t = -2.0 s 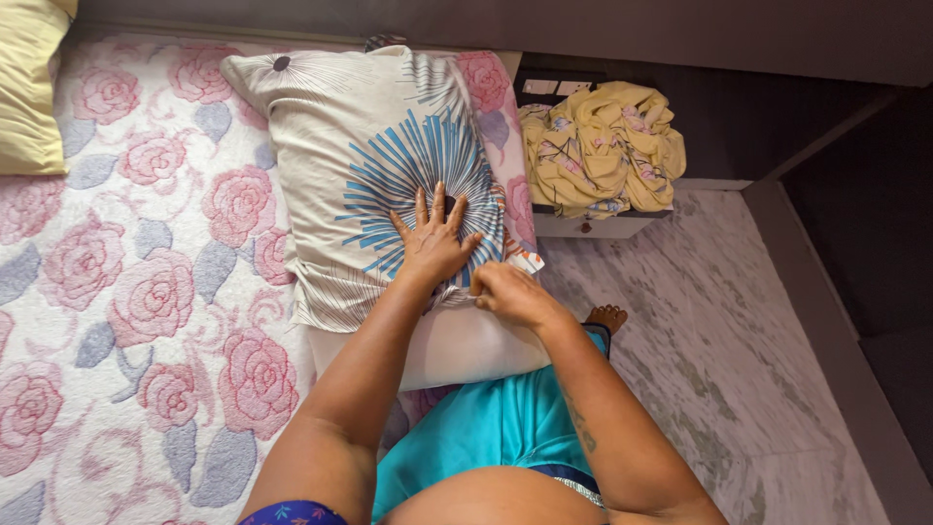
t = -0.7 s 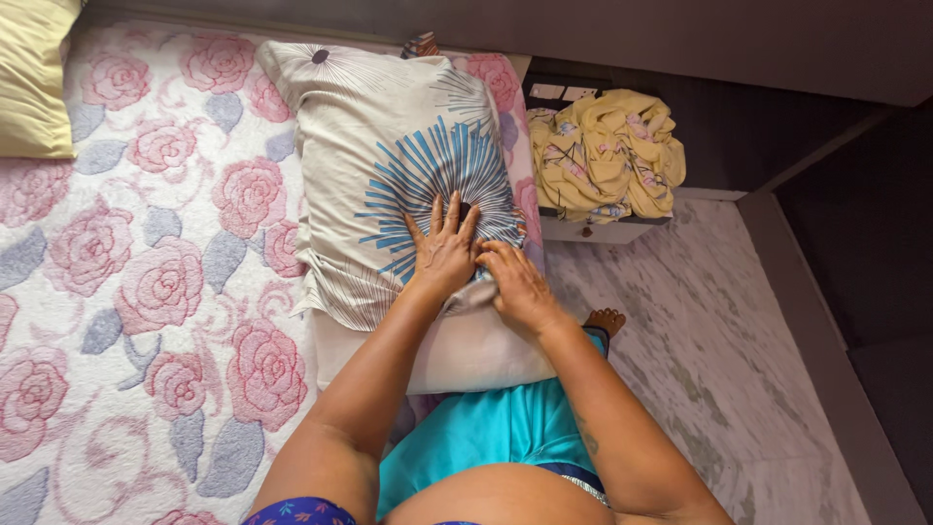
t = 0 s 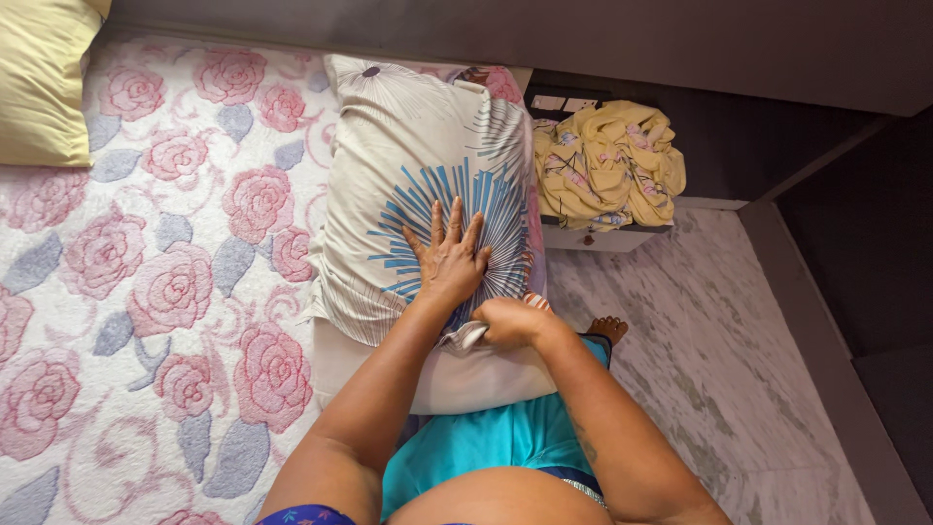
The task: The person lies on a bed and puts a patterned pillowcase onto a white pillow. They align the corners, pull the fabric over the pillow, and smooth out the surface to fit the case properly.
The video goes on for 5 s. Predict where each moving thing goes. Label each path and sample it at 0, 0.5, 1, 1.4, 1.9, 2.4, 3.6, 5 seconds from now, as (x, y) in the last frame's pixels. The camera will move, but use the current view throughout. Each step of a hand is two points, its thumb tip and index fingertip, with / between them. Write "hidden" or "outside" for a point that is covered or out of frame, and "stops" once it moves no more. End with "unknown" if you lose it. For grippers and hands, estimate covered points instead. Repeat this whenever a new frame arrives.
patterned pillowcase: (423, 193) (423, 191) (424, 190) (423, 194) (426, 209) (441, 196) (438, 181) (421, 193)
left hand: (488, 249)/(479, 214) (469, 253)/(474, 216) (459, 254)/(470, 215) (440, 237)/(444, 227) (454, 268)/(459, 260) (413, 244)/(433, 223) (489, 226)/(472, 197) (452, 290)/(452, 285)
right hand: (484, 338)/(477, 331) (484, 285)/(483, 267) (484, 296)/(482, 297) (476, 292)/(481, 290) (477, 253)/(463, 239) (455, 269)/(465, 274) (448, 295)/(442, 285) (522, 183)/(546, 150)

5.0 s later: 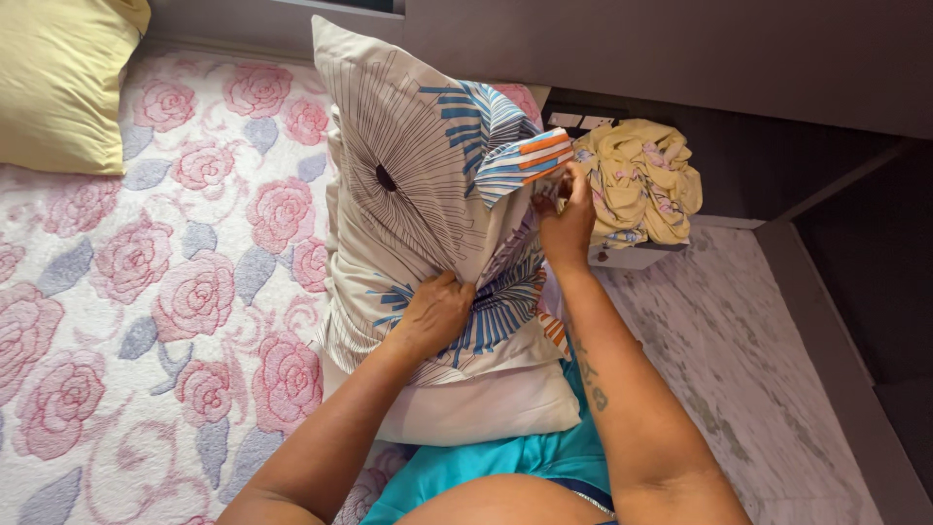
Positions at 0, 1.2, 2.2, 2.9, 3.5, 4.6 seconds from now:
patterned pillowcase: (434, 207) (455, 231) (447, 208) (436, 219) (452, 230) (451, 219)
left hand: (464, 304)/(463, 299) (449, 149)/(448, 142) (469, 176)/(454, 129) (483, 289)/(484, 287) (379, 223)/(344, 203) (431, 255)/(390, 231)
right hand: (535, 199)/(559, 167) (596, 200)/(598, 168) (550, 180)/(583, 140) (498, 271)/(490, 266) (488, 293)/(490, 291) (509, 246)/(500, 246)

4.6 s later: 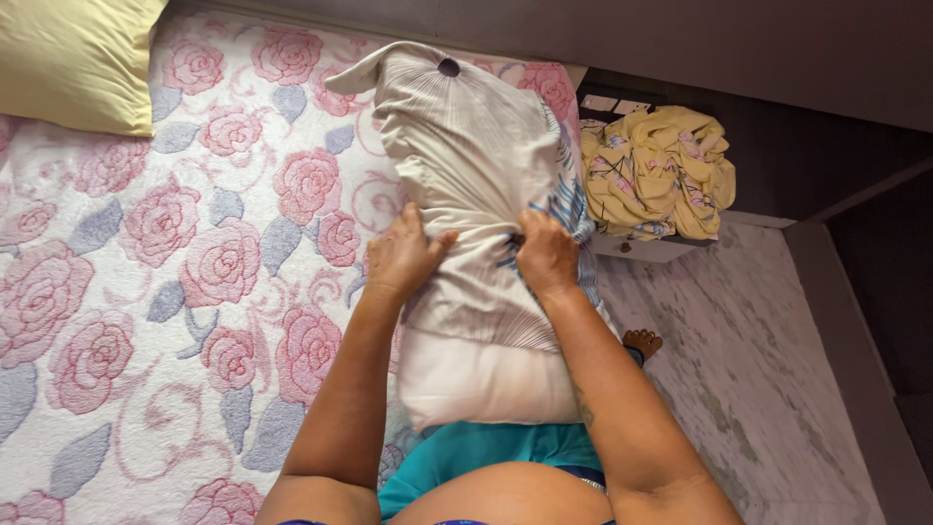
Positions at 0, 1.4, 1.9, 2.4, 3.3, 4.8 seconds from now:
patterned pillowcase: (474, 197) (442, 142) (441, 143) (450, 162) (455, 161) (478, 169)
white pillow: (481, 379) (502, 298) (498, 300) (490, 327) (508, 344) (543, 316)
left hand: (452, 233)/(411, 206) (540, 220)/(519, 173) (487, 198)/(486, 182) (553, 259)/(554, 257) (497, 267)/(497, 267) (488, 241)/(495, 225)
right hand: (531, 228)/(522, 227) (568, 247)/(564, 235) (540, 271)/(556, 220) (565, 245)/(561, 222) (524, 245)/(517, 229) (566, 234)/(568, 228)

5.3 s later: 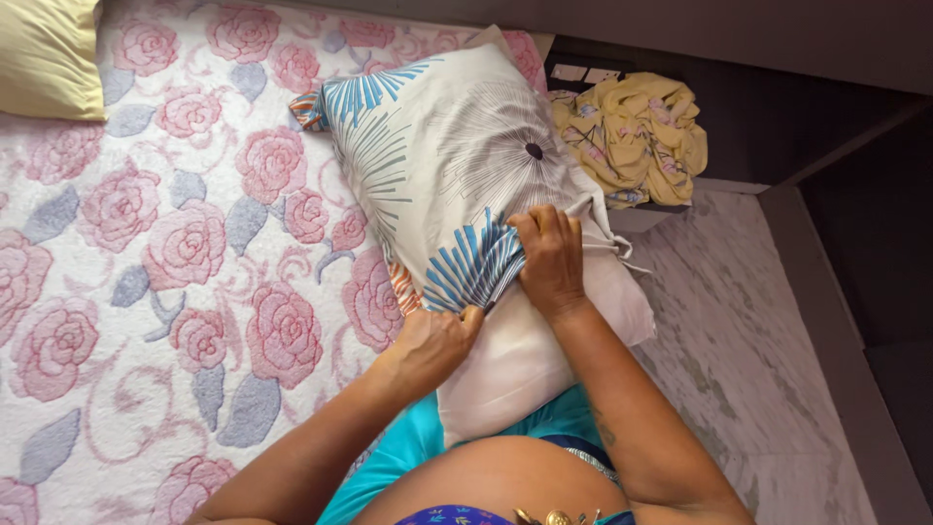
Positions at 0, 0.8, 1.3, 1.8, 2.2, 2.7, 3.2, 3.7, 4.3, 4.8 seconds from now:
patterned pillowcase: (459, 175) (454, 165) (501, 161) (501, 164) (494, 161) (496, 165) stops
white pillow: (518, 350) (507, 326) (498, 311) (498, 326) (504, 323) (501, 329) (504, 318) (495, 322) (479, 328) (477, 316)
left hand: (456, 330)/(460, 322) (490, 259)/(490, 251) (499, 231)/(504, 224) (496, 285)/(505, 271) (512, 275)/(527, 268) (502, 277)/(524, 252) (510, 269)/(514, 214) (489, 258)/(500, 213) (447, 252)/(457, 209) (451, 254)/(467, 216)
right hand: (528, 237)/(513, 221) (565, 260)/(556, 228) (576, 262)/(575, 234) (556, 286)/(549, 277) (569, 272)/(568, 262) (541, 319)/(552, 304) (565, 257)/(560, 254) (525, 267)/(514, 239) (468, 319)/(467, 284) (483, 273)/(485, 269)

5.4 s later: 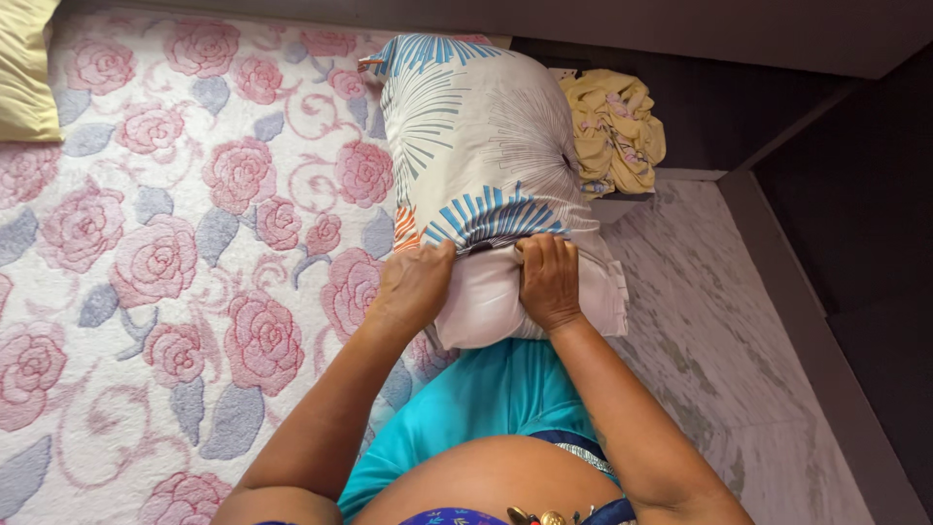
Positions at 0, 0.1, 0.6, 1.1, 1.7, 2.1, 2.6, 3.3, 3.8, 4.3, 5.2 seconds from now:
patterned pillowcase: (485, 150) (487, 150) (483, 159) (481, 166) (479, 165) (476, 160) (473, 167) (476, 174) (472, 172) (467, 164) (475, 165)
white pillow: (488, 299) (488, 299) (499, 310) (516, 318) (511, 313) (515, 302) (521, 312) (519, 324) (491, 326) (486, 298) (501, 317)
left hand: (436, 266)/(440, 260) (442, 267)/(448, 258) (452, 290)/(451, 281) (502, 295)/(531, 263) (500, 249)/(522, 208) (500, 256)/(515, 211) (518, 264)/(550, 223) (543, 290)/(559, 245) (572, 316)/(583, 254) (517, 229)/(529, 197) (503, 274)/(518, 227)
right hand: (524, 255)/(521, 245) (522, 262)/(516, 246) (517, 263)/(530, 240) (537, 264)/(542, 239) (538, 293)/(540, 283) (556, 259)/(553, 251) (558, 280)/(563, 254) (573, 306)/(573, 289) (584, 295)/(597, 298) (542, 274)/(548, 263) (541, 273)/(530, 267)

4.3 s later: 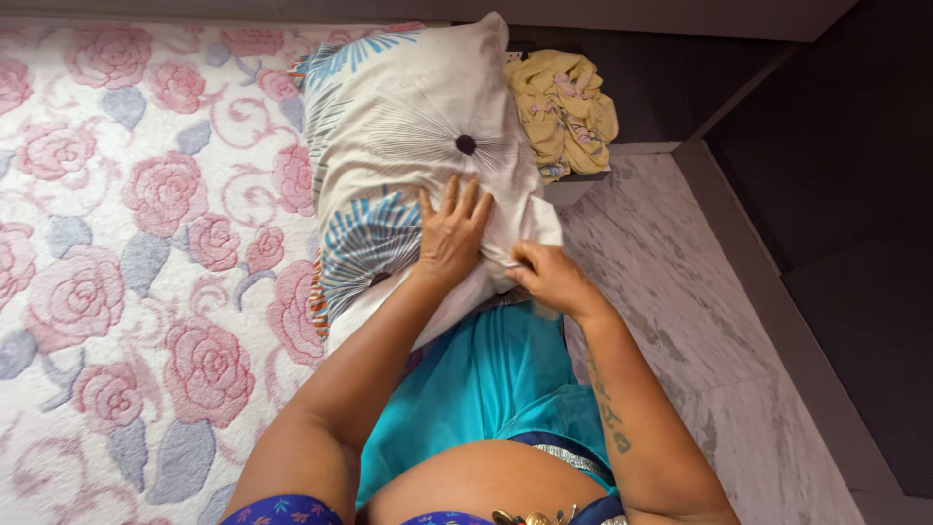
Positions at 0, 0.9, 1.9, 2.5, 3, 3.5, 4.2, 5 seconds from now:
patterned pillowcase: (420, 163) (428, 164) (432, 166) (435, 166) (437, 167) (439, 155) (443, 160) (438, 151)
white pillow: (452, 299) (469, 318) (462, 324) (464, 315) (460, 321) (472, 307) (463, 313) (490, 296)
left hand: (478, 226)/(486, 192) (468, 273)/(478, 224) (448, 279)/(473, 233) (443, 279)/(447, 218) (440, 264)/(446, 219) (445, 260)/(454, 217) (440, 265)/(439, 218) (475, 254)/(471, 238)
right hand: (506, 270)/(511, 258) (506, 269)/(494, 263) (509, 286)/(500, 283) (504, 258)/(494, 252) (470, 265)/(455, 243) (514, 241)/(504, 230) (473, 259)/(470, 258) (486, 207)/(490, 202)

